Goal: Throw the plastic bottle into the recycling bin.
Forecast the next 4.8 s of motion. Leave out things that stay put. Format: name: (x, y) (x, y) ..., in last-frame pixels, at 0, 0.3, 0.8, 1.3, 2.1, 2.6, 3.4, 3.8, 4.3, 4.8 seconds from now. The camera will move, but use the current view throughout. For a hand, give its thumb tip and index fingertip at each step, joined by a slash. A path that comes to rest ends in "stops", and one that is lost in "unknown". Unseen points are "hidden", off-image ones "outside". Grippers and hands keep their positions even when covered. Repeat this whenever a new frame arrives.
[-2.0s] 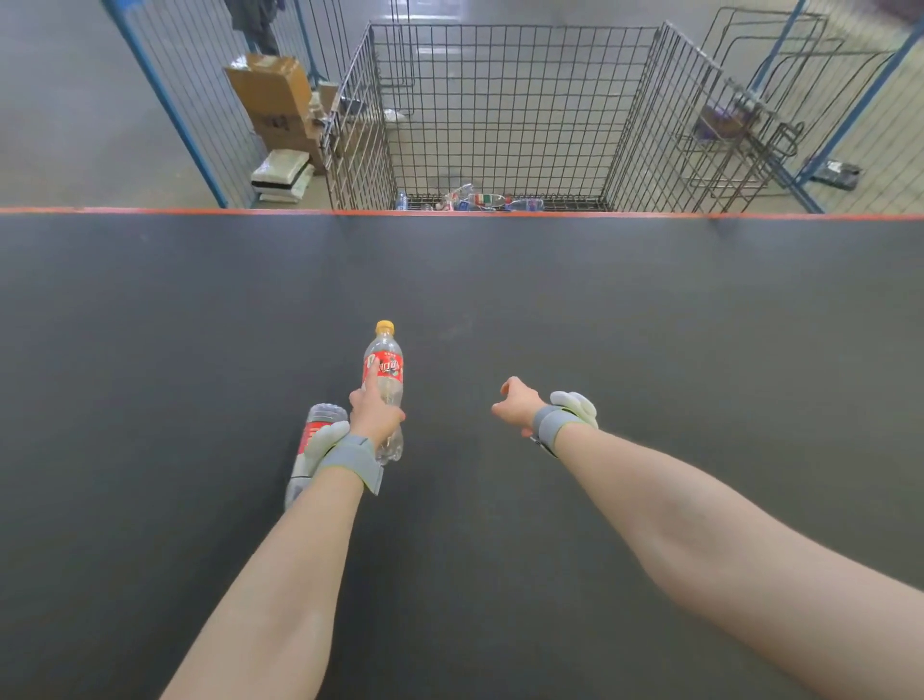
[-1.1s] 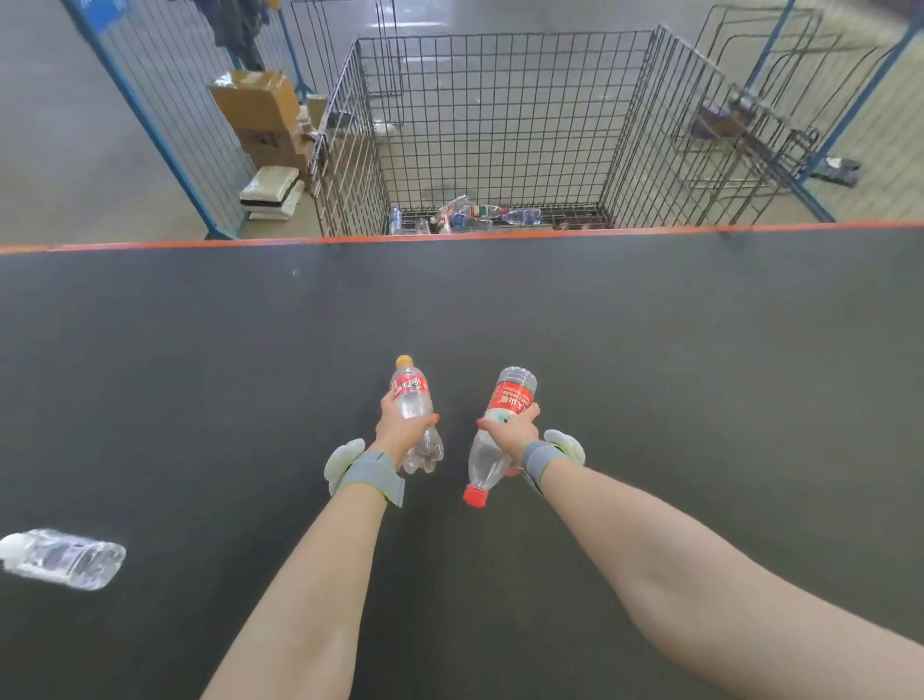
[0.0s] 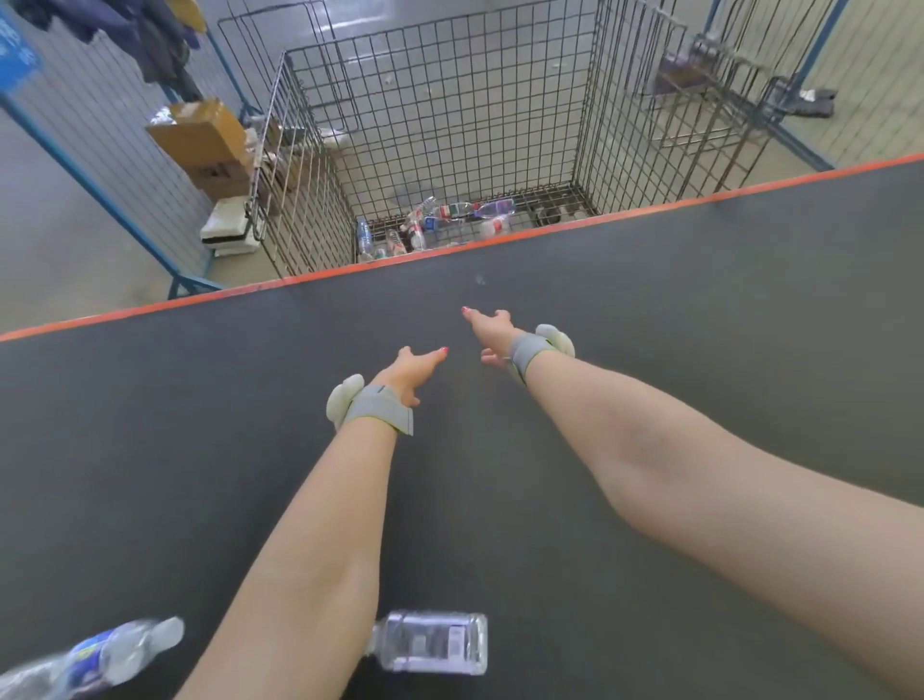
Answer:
small square clear bottle with white cap: (429, 642) (429, 642) (679, 574) (677, 542) (510, 189) hidden hidden hidden hidden hidden
clear bottle with blue label and white cap: (90, 662) (90, 662) (90, 662) (556, 591) (450, 204) hidden hidden hidden hidden hidden
tall clear bottle with white label and white cap: hidden hidden hidden hidden hidden (508, 631) (799, 591) (739, 562) (621, 531) (617, 507)
short round clear bottle with white cap: hidden hidden hidden hidden hidden hidden (214, 681) (214, 681) (511, 565) (540, 537)
left hand: (447, 348)/(405, 350) (483, 430)/(445, 426) (558, 529)/(509, 506) (523, 605)/(507, 542) (456, 187)/(438, 209) (460, 323)/(425, 333) (629, 515)/(593, 509) (577, 514)/(536, 508) (508, 527)/(426, 511) (548, 491)/(500, 490)
right hand: (463, 309)/(498, 315) (511, 425)/(547, 415) (693, 631)/(693, 555) (674, 562)/(693, 513) (505, 172)/(536, 198) (477, 289)/(517, 290) (790, 633)/(740, 549) (719, 585)/(716, 529) (594, 536)/(601, 493) (585, 491)/(611, 467)

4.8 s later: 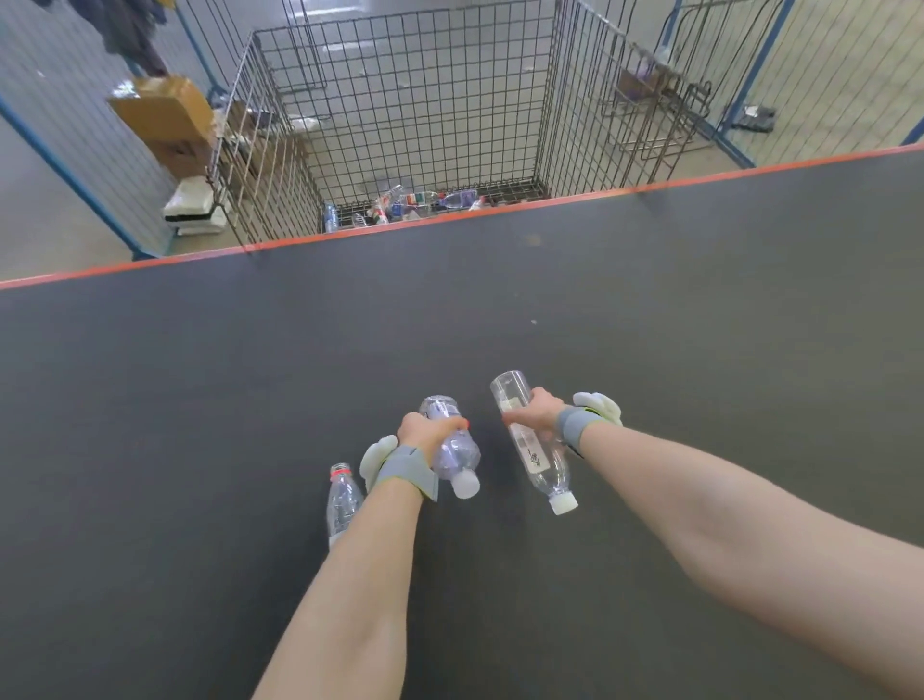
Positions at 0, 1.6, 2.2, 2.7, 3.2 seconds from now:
tall clear bottle with white label and white cap: (531, 440) (388, 175) hidden hidden hidden
short round clear bottle with white cap: (450, 445) (347, 183) hidden hidden hidden
ribbed clear bottle with red and white label: hidden hidden (542, 510) (699, 486) (646, 381)
left hand: (468, 421)/(431, 425) (378, 200)/(356, 226) (484, 410)/(450, 409) (682, 510)/(667, 473) (652, 404)/(619, 400)
right hand: (501, 422)/(529, 409) (399, 149)/(403, 185) (506, 361)/(531, 374) (687, 390)/(701, 401) (671, 325)/(678, 351)

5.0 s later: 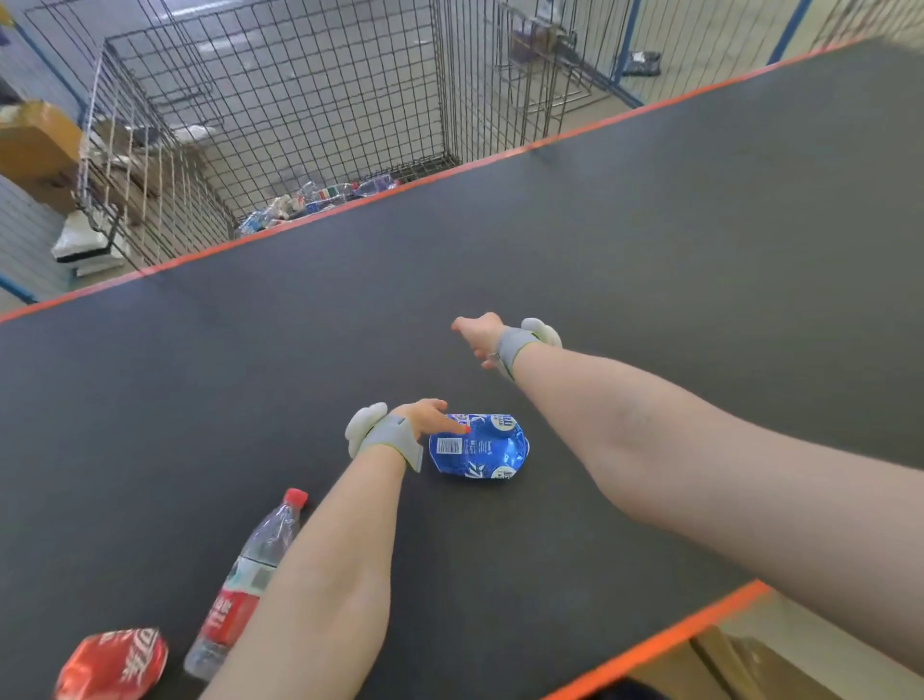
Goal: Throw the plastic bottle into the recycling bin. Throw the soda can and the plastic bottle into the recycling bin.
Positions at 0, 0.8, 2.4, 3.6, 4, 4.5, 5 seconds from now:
flattened blue can: (479, 446) (607, 388) hidden hidden hidden hidden hidden
clear bottle with red cap and red label: (248, 583) (475, 476) (239, 202) hidden hidden hidden hidden
yellow and silver can: hidden hidden hidden (64, 646) (64, 646) (229, 559) (345, 498)
left hand: (468, 429)/(444, 405) (497, 454)/(470, 447) (267, 202)/(263, 232) (442, 404)/(418, 415) (439, 409)/(411, 412) (347, 445)/(343, 434) (318, 416)/(322, 403)
right hand: (449, 326)/(474, 330) (545, 413)/(559, 382) (295, 202)/(328, 196) (522, 429)/(546, 392) (467, 424)/(481, 376) (388, 507)/(389, 429) (363, 514)/(347, 454)

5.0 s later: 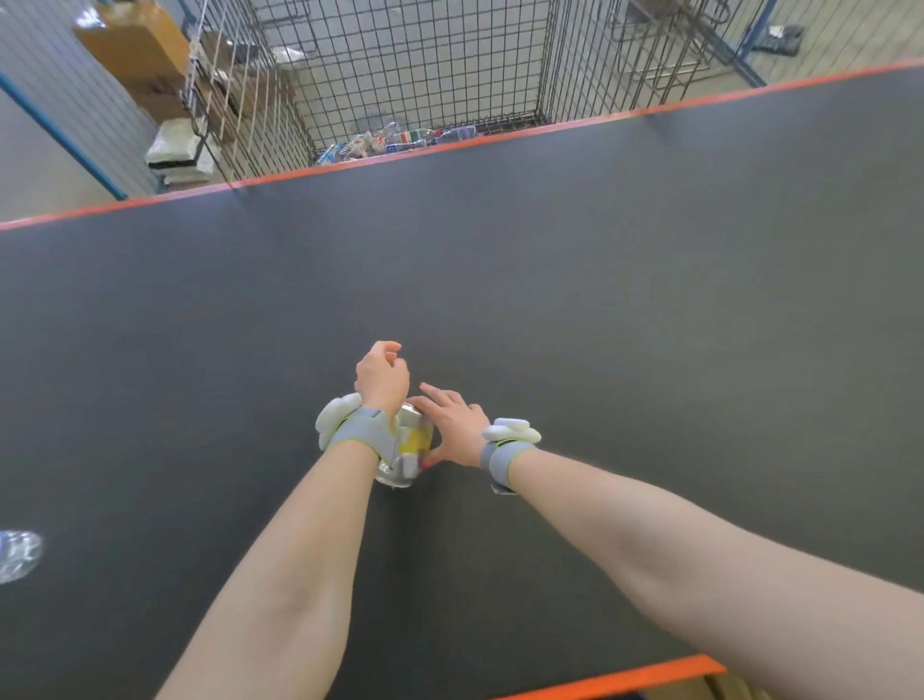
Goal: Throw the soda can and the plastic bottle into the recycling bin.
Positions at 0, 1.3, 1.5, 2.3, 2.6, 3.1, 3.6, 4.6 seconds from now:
clear bottle with pale green label and white cap: hidden (167, 552) (167, 552) (472, 457) (481, 416) (429, 285) hidden hidden
left hand: (391, 358)/(395, 346) (350, 246)/(347, 261) (369, 287)/(361, 302) (496, 496)/(468, 454) (532, 395)/(487, 397) (434, 217)/(434, 250) (382, 156)/(370, 181) (525, 386)/(497, 383)
right hand: (419, 464)/(411, 402) (372, 193)/(406, 189) (406, 262)/(436, 255) (503, 407)/(518, 402) (553, 369)/(565, 369) (483, 239)/(498, 254) (399, 132)/(418, 145) (593, 438)/(603, 400)

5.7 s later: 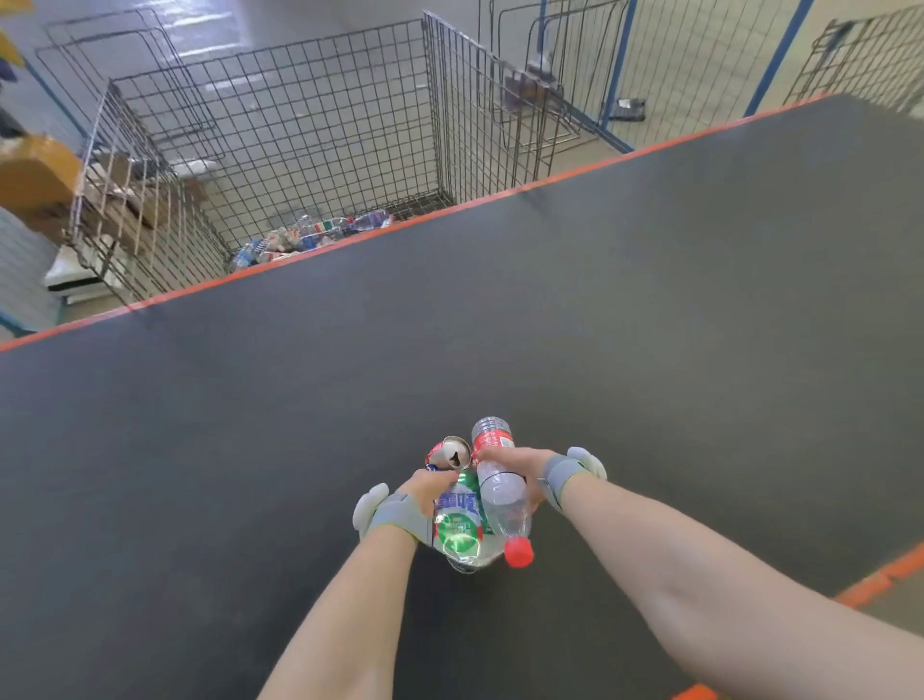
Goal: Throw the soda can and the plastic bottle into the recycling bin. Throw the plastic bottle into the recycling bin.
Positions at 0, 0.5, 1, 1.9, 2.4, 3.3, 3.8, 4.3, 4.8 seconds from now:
clear bottle with green neck band: hidden hidden hidden hidden hidden outside outside (297, 513) (283, 509)

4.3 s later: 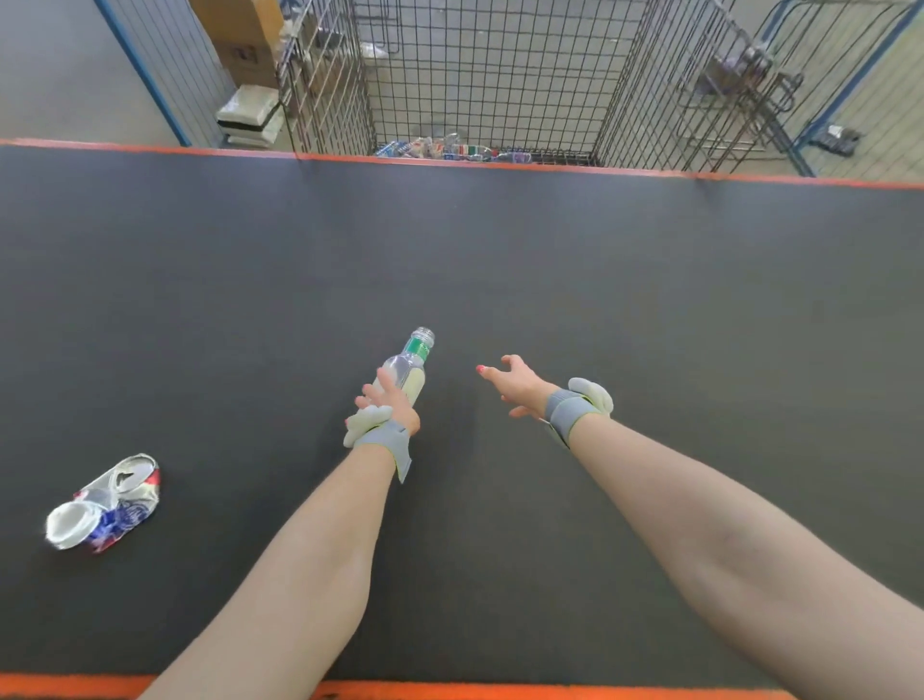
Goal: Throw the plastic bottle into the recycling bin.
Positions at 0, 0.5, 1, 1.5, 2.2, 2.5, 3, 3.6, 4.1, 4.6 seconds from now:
clear bottle with green neck band: (400, 375) (396, 365) (392, 379) (424, 335) (451, 61) hidden hidden hidden hidden hidden
crushed blue, red and silver can: (104, 502) (287, 509) (430, 515) (477, 412) (416, 89) hidden hidden hidden hidden hidden
left hand: (408, 419)/(376, 372) (417, 372)/(385, 363) (406, 379)/(388, 375) (435, 343)/(420, 343) (443, 122)/(406, 112) (426, 152)/(384, 158) (436, 190)/(399, 198) (468, 305)/(437, 312) (452, 354)/(414, 355) (439, 379)/(379, 368)
right hand: (480, 366)/(505, 359) (462, 396)/(490, 381) (422, 514)/(451, 458) (490, 402)/(517, 388) (442, 96)/(457, 122) (438, 139)/(455, 166) (458, 162)/(475, 192) (512, 296)/(533, 313) (496, 346)/(524, 350) (466, 401)/(503, 373)

